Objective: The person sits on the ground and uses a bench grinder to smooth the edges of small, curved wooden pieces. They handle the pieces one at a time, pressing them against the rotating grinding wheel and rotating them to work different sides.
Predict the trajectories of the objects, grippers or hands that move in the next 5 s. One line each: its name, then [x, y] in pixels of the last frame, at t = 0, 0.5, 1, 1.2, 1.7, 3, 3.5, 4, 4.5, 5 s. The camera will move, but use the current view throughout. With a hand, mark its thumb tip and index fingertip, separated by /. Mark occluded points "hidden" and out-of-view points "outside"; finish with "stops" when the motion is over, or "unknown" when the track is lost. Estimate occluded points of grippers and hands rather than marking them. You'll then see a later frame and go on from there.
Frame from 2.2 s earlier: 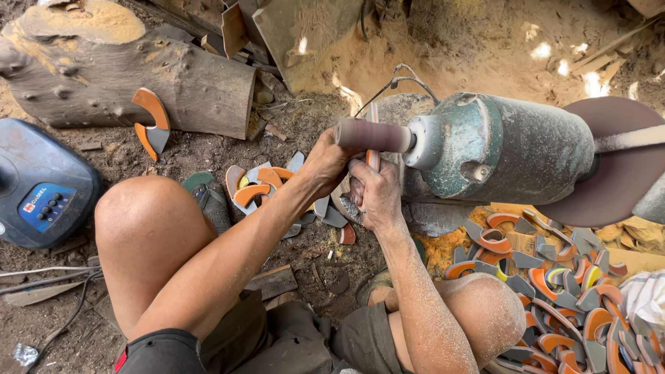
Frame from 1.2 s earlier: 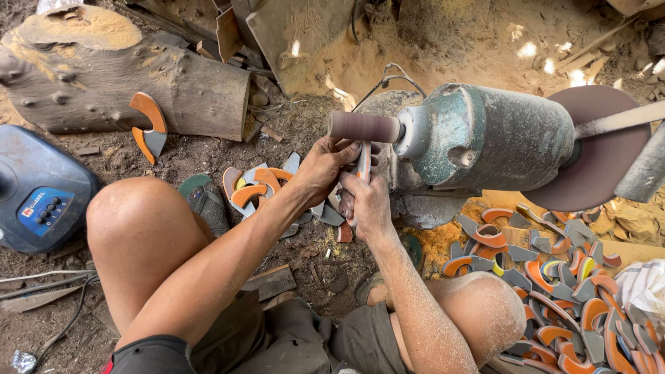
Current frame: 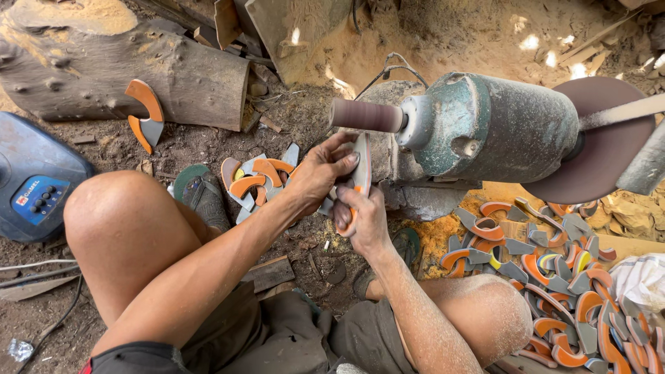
curved orange and grey wooden piece: [359, 185] [354, 154] [358, 176] [362, 174] [371, 142] [364, 188] [366, 160] [365, 178] [367, 186] [369, 177]
left hand: [357, 159]/[363, 136] [354, 116]/[354, 101] [356, 143]/[361, 133] [361, 159]/[365, 139] [366, 120]/[370, 105] [356, 146]/[368, 142] [362, 117]/[363, 102] [361, 133]/[367, 134] [366, 152]/[380, 137] [360, 134]/[373, 132]
right hand: [343, 190]/[343, 197] [348, 140]/[347, 146] [347, 173]/[347, 184] [342, 187]/[342, 199] [360, 152]/[362, 166] [368, 170]/[356, 169] [375, 134]/[359, 138] [370, 151]/[358, 154] [379, 165]/[363, 177] [382, 149]/[369, 154]

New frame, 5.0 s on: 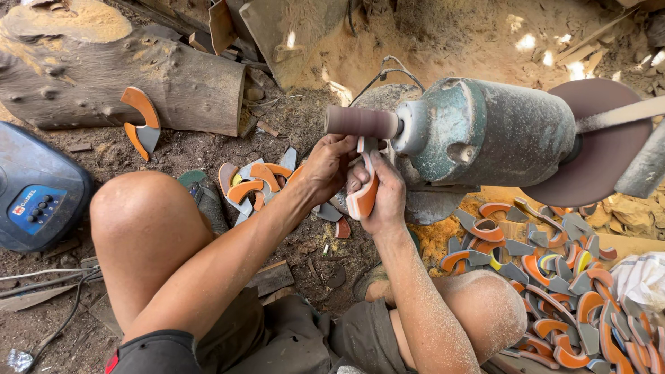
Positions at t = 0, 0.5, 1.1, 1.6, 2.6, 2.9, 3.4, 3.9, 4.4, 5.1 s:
curved orange and grey wooden piece: [365, 180] [366, 167] [365, 196] [360, 179] [358, 211] [399, 257] hidden hidden hidden hidden
curved orange and grey wooden piece: hidden hidden hidden hidden [277, 223] [277, 223] [282, 224] [353, 232] [357, 178] [363, 168]
left hand: [356, 136]/[369, 134] [359, 121]/[370, 125] [358, 165]/[366, 146] [352, 136]/[358, 130] [336, 182]/[348, 173] [270, 212]/[269, 213] [270, 222]/[277, 212] [331, 214]/[355, 204] [351, 158]/[360, 145] [363, 150]/[374, 137]
right hand: [378, 152]/[365, 157] [376, 145]/[367, 148] [373, 184]/[358, 187] [368, 155]/[351, 159] [361, 208]/[349, 209] [403, 258]/[402, 247] [496, 270]/[505, 265] [331, 231]/[332, 225] [336, 193]/[337, 187] [342, 189]/[340, 192]

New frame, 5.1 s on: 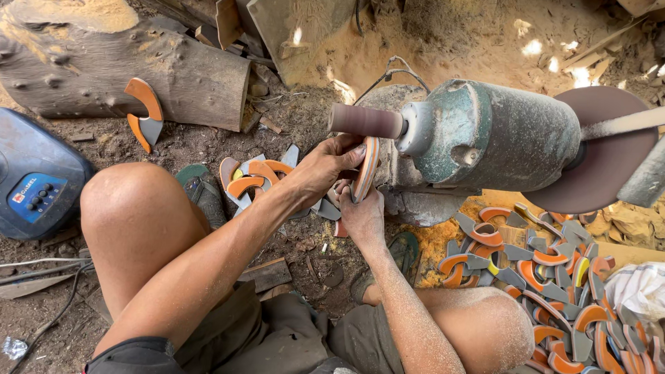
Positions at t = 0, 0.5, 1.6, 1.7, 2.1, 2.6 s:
curved orange and grey wooden piece: [366, 169] [362, 166] [369, 113] [368, 127] [368, 173] [359, 171]
left hand: [367, 151]/[378, 137] [361, 138]/[368, 145] [361, 97]/[368, 97] [359, 110]/[364, 107] [364, 145]/[374, 137] [363, 150]/[371, 142]
right hand: [344, 189]/[341, 192] [343, 194]/[344, 183] [359, 159]/[356, 170] [357, 168]/[356, 176] [350, 199]/[348, 193] [320, 186]/[325, 178]

